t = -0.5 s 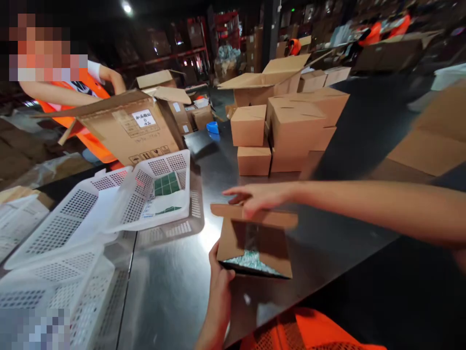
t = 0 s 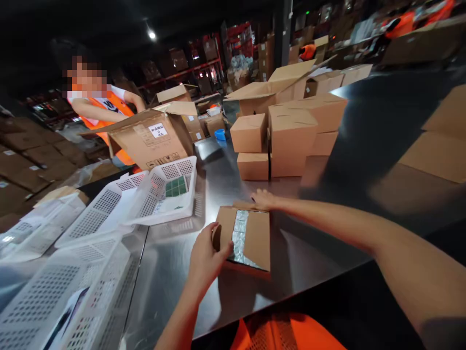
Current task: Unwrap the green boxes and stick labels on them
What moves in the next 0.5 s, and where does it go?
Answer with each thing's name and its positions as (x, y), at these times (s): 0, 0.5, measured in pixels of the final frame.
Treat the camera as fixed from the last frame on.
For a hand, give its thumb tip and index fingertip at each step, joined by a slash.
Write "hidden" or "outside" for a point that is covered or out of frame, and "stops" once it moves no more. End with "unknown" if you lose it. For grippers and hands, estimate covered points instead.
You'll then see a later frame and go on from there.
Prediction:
left hand: (229, 242)/(219, 224) (205, 231)/(208, 221)
right hand: (250, 200)/(251, 195) (248, 248)/(254, 237)

